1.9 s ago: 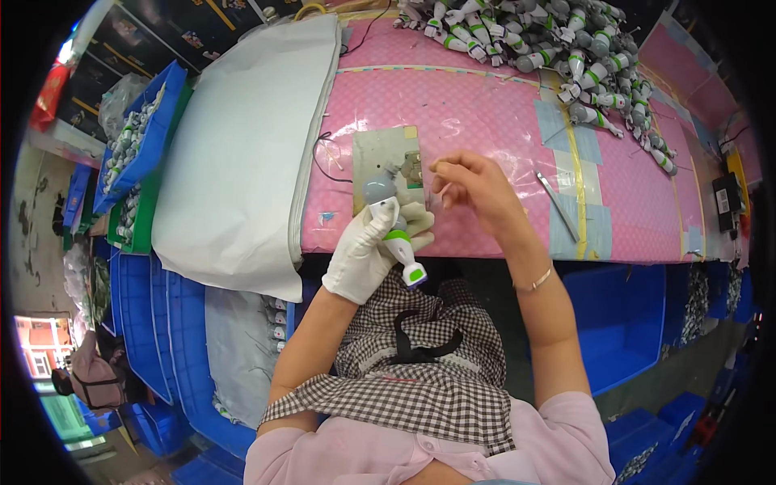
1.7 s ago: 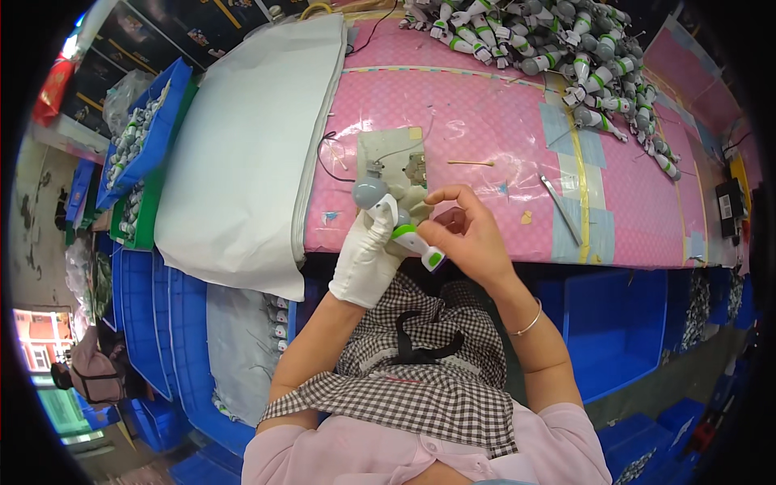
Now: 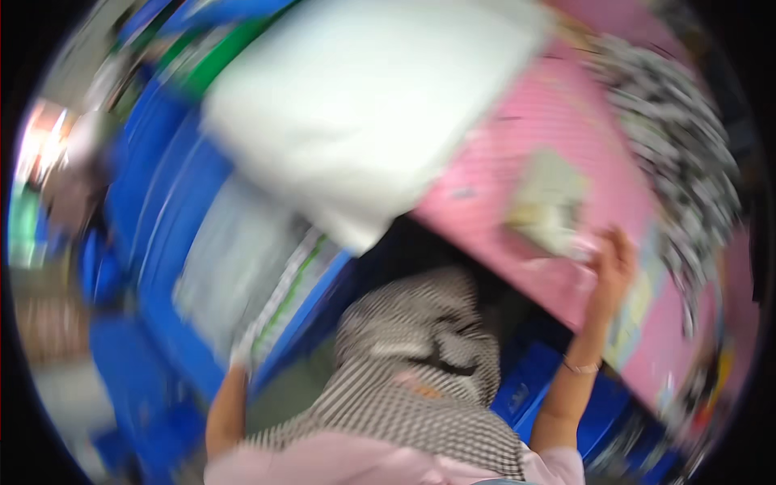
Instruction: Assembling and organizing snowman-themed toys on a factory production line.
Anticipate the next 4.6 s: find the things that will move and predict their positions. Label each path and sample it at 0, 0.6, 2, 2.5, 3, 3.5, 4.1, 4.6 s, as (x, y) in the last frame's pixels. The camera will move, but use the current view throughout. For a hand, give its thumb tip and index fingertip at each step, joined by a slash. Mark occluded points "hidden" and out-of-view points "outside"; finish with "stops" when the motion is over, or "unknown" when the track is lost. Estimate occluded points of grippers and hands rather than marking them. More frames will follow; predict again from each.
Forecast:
white, green and gray toy arm: hidden hidden (570, 268) (533, 286) (528, 285) stops
thin wooden stick: (598, 237) (598, 237) (636, 261) (568, 294) (561, 297) (563, 288) (559, 294) (564, 286)
left hand: (253, 329)/(256, 327) (247, 324)/(238, 310) (565, 273)/(559, 266) (516, 285)/(539, 302) (511, 281)/(535, 298) (512, 281)/(532, 300) (509, 282)/(531, 300) (509, 277)/(526, 298)
right hand: (606, 241)/(611, 224) (626, 146)/(635, 133) (623, 260)/(622, 258) (555, 294)/(558, 288) (552, 298)/(554, 293) (551, 296)/(556, 292) (547, 300)/(551, 300) (550, 299)/(553, 300)

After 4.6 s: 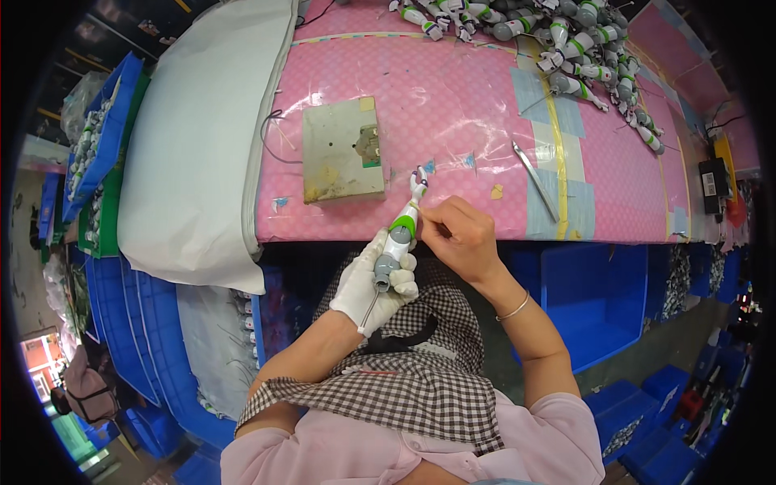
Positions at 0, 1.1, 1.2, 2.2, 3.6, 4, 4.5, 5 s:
thin wooden stick: (420, 210) (408, 255) (405, 258) (400, 245) (396, 254) (401, 253) (402, 246) (396, 250)
right hand: (431, 227)/(432, 226) (425, 257)/(421, 248) (422, 266)/(417, 258) (418, 254)/(408, 244) (418, 257)/(408, 250) (422, 262)/(411, 251) (420, 258)/(411, 246) (415, 262)/(406, 251)

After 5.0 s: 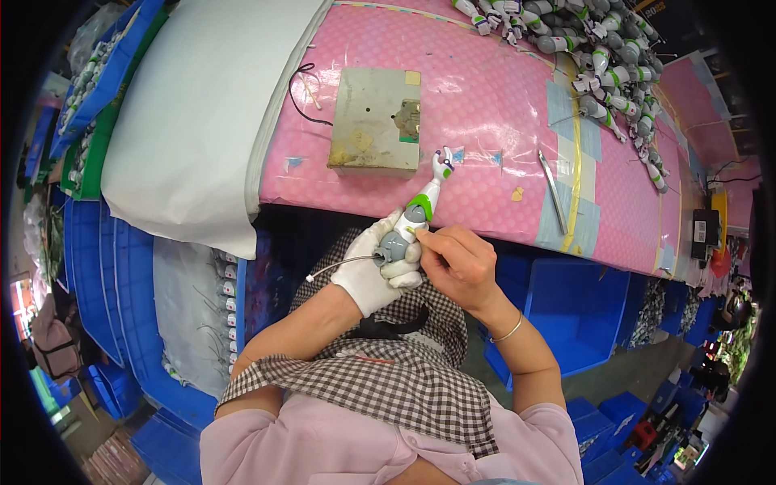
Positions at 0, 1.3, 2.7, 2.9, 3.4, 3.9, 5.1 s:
white, green and gray toy arm: (417, 209) (423, 215) (412, 211) (412, 212) (398, 181) (367, 149) (435, 196)
thin wooden stick: (416, 232) (420, 245) (413, 237) (496, 197) (510, 138) (510, 138) (463, 192)
left hand: (391, 211)/(415, 226) (394, 215)/(415, 227) (389, 222)/(411, 230) (389, 215)/(420, 231) (378, 218)/(369, 169) (298, 80)/(365, 86) (455, 222)/(449, 189)
right hand: (427, 247)/(422, 234) (430, 257)/(426, 241) (425, 250)/(419, 238) (489, 204)/(494, 199) (469, 167)/(451, 164) (405, 234)/(395, 215) (463, 203)/(463, 194)

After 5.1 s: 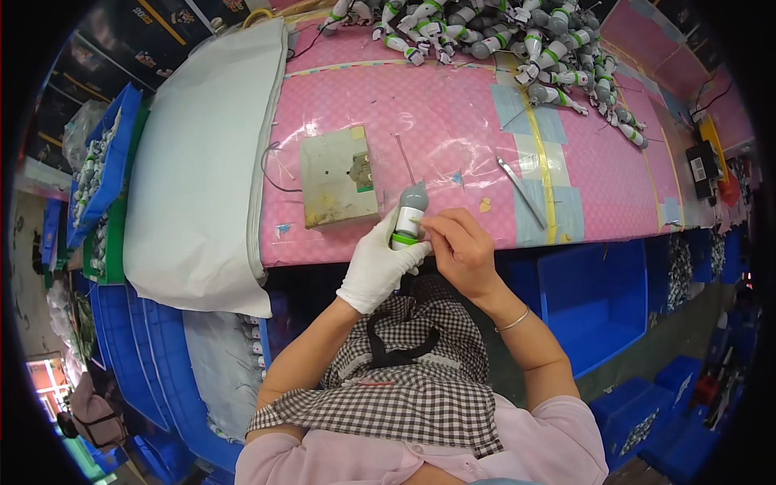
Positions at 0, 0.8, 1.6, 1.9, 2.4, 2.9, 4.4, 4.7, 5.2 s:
white, green and gray toy arm: (406, 230) (406, 230) (387, 259) (385, 267) (350, 236) (347, 238) hidden hidden hidden
white, green and gray toy arm: (401, 46) (401, 46) (401, 46) (401, 46) (401, 46) (401, 46) (401, 46) (406, 49) (382, 93)
thin wooden stick: (420, 222) (417, 212) (460, 177) (473, 166) (473, 166) (473, 166) (473, 166) (473, 166) (466, 164)
left hand: (428, 249)/(418, 220) (426, 247)/(416, 217) (407, 263)/(395, 244) (408, 277)/(390, 251) (349, 217)/(357, 215) (339, 220)/(356, 219) (221, 320)/(220, 321) (217, 303)/(204, 302) (145, 299)/(131, 299)
right hand: (432, 230)/(427, 222) (432, 227)/(426, 218) (429, 166)/(416, 170) (418, 167)/(404, 166) (387, 172)/(386, 183) (377, 173)/(380, 183) (451, 127)/(447, 123) (412, 63)/(413, 47) (423, 98)/(413, 91)

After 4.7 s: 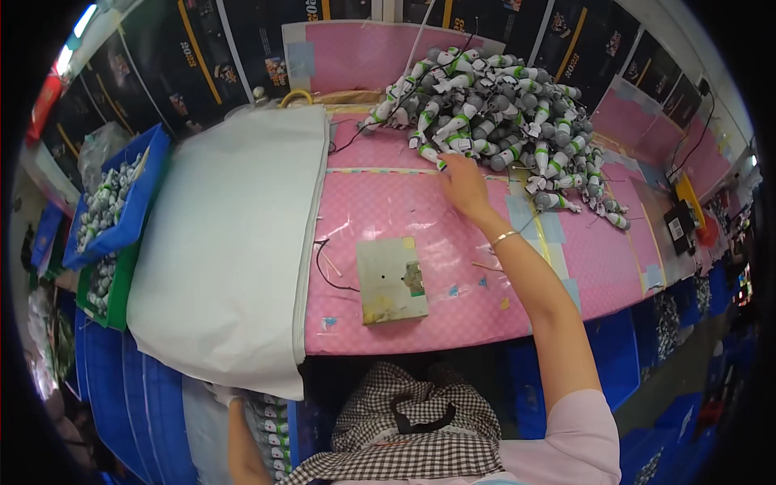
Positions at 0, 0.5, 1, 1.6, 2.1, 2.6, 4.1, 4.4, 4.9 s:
white, green and gray toy arm: (430, 154) (420, 200) (420, 338) (425, 337) (426, 342) (424, 340) (374, 322) (391, 350) (389, 362)
thin wooden stick: (487, 268) (484, 266) (481, 263) (449, 328) (449, 331) (445, 333) (482, 266) stops
left hand: (215, 375)/(200, 372) (157, 363)/(139, 359) (441, 360)/(428, 327) (430, 356)/(429, 324) (429, 359)/(428, 328) (430, 358)/(427, 327) (348, 296)/(396, 290) (367, 317)/(415, 321) (372, 323)/(422, 333)
right hand: (440, 171)/(442, 155) (467, 214)/(458, 206) (483, 260)/(488, 250) (457, 341)/(458, 335) (456, 338)/(458, 334) (454, 339)/(456, 337) (444, 307)/(433, 294) (454, 244)/(435, 240) (449, 275)/(439, 282)

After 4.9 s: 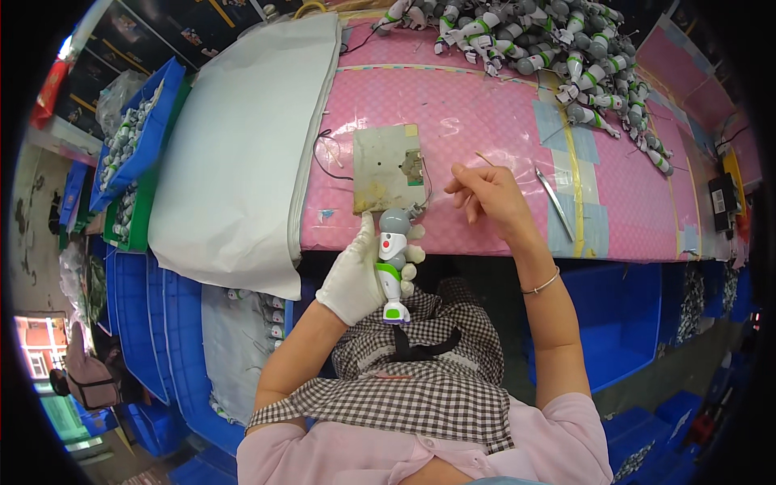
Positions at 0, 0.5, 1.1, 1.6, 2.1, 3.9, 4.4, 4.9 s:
white, green and gray toy arm: (390, 266) (402, 274) (393, 229) (317, 254) hidden hidden hidden hidden
white, green and gray toy arm: hidden hidden hidden hidden hidden (414, 161) (396, 218) (401, 255)
left hand: (364, 216)/(419, 232) (394, 234)/(425, 248) (395, 199)/(410, 201) (325, 235)/(323, 232) (228, 300)/(225, 295) (371, 144)/(381, 122) (358, 166)/(415, 171) (415, 247)/(415, 242)
right hand: (454, 173)/(446, 181) (451, 164)/(437, 164) (431, 171)/(432, 184) (467, 156)/(456, 142) (503, 168)/(497, 161) (458, 219)/(450, 178) (461, 161)/(445, 157) (449, 159)/(438, 162)

